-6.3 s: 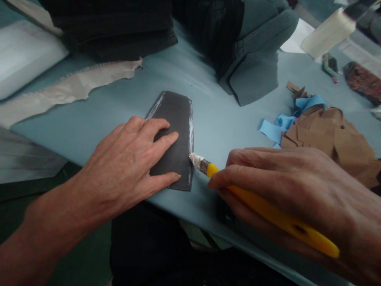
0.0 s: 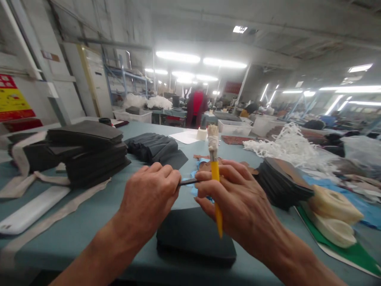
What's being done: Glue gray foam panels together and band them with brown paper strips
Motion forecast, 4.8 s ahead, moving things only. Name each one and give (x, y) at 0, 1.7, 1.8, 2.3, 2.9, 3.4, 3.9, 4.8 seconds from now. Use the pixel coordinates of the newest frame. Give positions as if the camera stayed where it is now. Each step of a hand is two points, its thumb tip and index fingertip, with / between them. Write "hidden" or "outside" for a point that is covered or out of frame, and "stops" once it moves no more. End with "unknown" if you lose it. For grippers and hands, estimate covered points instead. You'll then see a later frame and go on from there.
yellow-handled glue brush: (215, 179) (293, 239) (292, 241) (281, 224) (188, 215) (129, 238) (128, 236) (124, 233)
gray foam panel with glued edges: (188, 182) (235, 218) (235, 223) (216, 215) (142, 211) (99, 227) (100, 229) (107, 217)
plain gray foam panel: hidden (236, 219) (236, 225) (217, 217) hidden hidden hidden (85, 244)
left hand: (172, 182)/(174, 188) (199, 217)/(201, 223) (199, 223)/(198, 234) (180, 227)/(185, 224) (152, 237)/(153, 210) (100, 253)/(109, 237) (96, 251)/(111, 238) (103, 242)/(111, 241)
right hand: (203, 189)/(202, 197) (269, 238)/(278, 242) (267, 239)/(285, 248) (253, 219)/(272, 225) (174, 226)/(166, 241) (111, 254)/(110, 258) (109, 250)/(112, 244) (114, 239)/(106, 249)

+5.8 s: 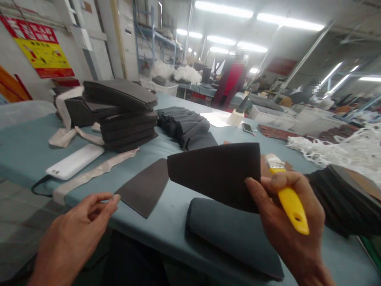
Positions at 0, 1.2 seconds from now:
yellow-handled glue brush: (286, 193) outside
gray foam panel with glued edges: (217, 173) (285, 249)
right hand: (246, 178)/(267, 189) (375, 267)/outside

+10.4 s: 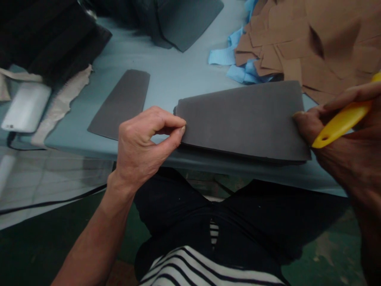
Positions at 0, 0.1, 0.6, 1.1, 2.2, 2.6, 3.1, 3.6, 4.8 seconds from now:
yellow-handled glue brush: (351, 115) (354, 114) outside outside (272, 101) (269, 104) (269, 105) (279, 100) (284, 102)
gray foam panel with glued edges: (244, 121) (243, 121) (234, 122) (232, 121) (229, 126) stops
left hand: (183, 127)/(187, 131) (183, 127)/(187, 131) (183, 126)/(187, 127) (181, 125)/(186, 124) (241, 122)/(239, 98) (240, 122)/(239, 99) (237, 121)/(240, 100) (237, 122)/(239, 100) (235, 122)/(238, 97)
right hand: (293, 117)/(326, 115) (291, 117)/(332, 114) (293, 115)/(314, 112) (323, 101)/(337, 105) (252, 117)/(242, 107) (251, 117)/(240, 107) (249, 116)/(240, 107) (252, 116)/(251, 106) (257, 119)/(249, 104)

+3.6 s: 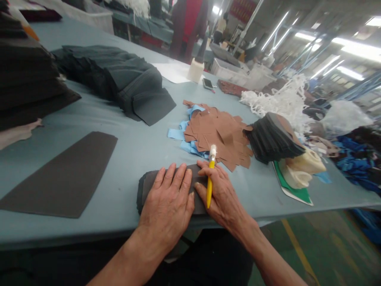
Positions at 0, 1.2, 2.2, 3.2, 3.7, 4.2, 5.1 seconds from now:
yellow-handled glue brush: (211, 176) (213, 178) (201, 180) (203, 180) (205, 181) (205, 181) (212, 184)
left hand: (190, 190)/(191, 171) (189, 189)/(190, 170) (188, 192)/(189, 171) (191, 215)/(182, 171) (185, 215)/(174, 172) (182, 222)/(175, 190) (196, 214)/(195, 192)
right hand: (199, 183)/(198, 178) (202, 187)/(196, 177) (196, 187)/(187, 177) (197, 186)/(190, 181) (197, 188)/(191, 183) (198, 187)/(191, 182) (201, 192)/(197, 185)

